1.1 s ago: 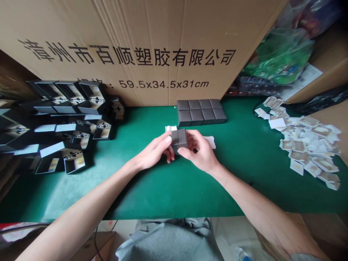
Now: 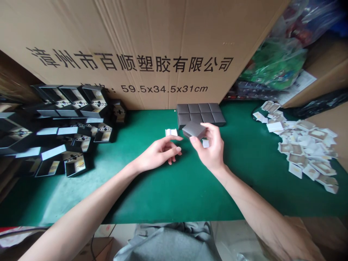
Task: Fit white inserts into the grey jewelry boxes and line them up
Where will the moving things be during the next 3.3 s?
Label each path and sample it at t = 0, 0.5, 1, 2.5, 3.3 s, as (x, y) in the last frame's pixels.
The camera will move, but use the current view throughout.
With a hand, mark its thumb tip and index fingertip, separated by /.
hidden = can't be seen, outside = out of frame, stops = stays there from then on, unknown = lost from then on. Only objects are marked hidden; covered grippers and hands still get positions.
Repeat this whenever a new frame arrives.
grey jewelry box: (194, 130) (213, 121) (231, 120) (187, 138) (185, 136)
left hand: (182, 149)/(183, 141) (183, 152)/(185, 151) (183, 152)/(184, 154) (178, 150)/(179, 155) (171, 140)/(175, 128)
right hand: (192, 138)/(201, 125) (210, 122)/(220, 119) (231, 117)/(239, 116) (181, 146)/(189, 135) (180, 144)/(180, 131)

